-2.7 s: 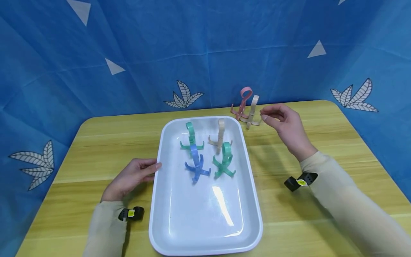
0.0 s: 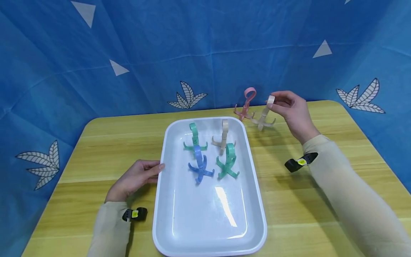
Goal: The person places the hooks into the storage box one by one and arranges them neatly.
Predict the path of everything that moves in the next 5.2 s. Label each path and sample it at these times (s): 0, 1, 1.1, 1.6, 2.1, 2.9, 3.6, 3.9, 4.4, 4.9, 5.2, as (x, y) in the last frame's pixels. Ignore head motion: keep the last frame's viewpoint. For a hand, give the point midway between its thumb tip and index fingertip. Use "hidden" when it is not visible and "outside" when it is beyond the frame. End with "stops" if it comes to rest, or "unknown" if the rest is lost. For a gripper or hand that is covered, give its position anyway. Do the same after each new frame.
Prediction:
beige plastic four-prong hook: (265, 114) (274, 127) (275, 127) (274, 133) (273, 138) (276, 142) (260, 163) (249, 172) (229, 184) (211, 191) (205, 192)
right hand: (269, 100) (278, 113) (279, 113) (278, 120) (278, 124) (282, 129) (265, 150) (252, 160) (230, 176) (213, 184) (205, 186)

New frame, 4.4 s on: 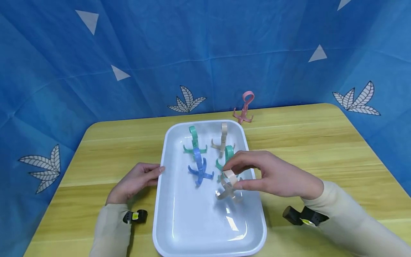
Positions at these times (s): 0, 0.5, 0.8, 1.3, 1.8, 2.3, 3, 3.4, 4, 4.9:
beige plastic four-prong hook: (229, 186) (211, 193) (204, 194) stops
right hand: (229, 177) (212, 185) (205, 187) (206, 181) (222, 167) (241, 140) (253, 109) (256, 99) (251, 91) (249, 92)

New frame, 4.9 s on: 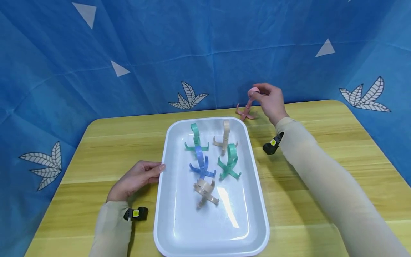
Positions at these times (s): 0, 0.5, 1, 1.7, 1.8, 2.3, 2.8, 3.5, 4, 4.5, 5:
pink plastic four-prong hook: (249, 104) (257, 104) (267, 109) (280, 123) (279, 127) (279, 137) (275, 140) (266, 158) (245, 187) (238, 191) (236, 191)
right hand: (252, 89) (260, 88) (268, 93) (282, 106) (282, 110) (281, 121) (280, 126) (271, 145) (245, 176) (236, 182) (233, 183)

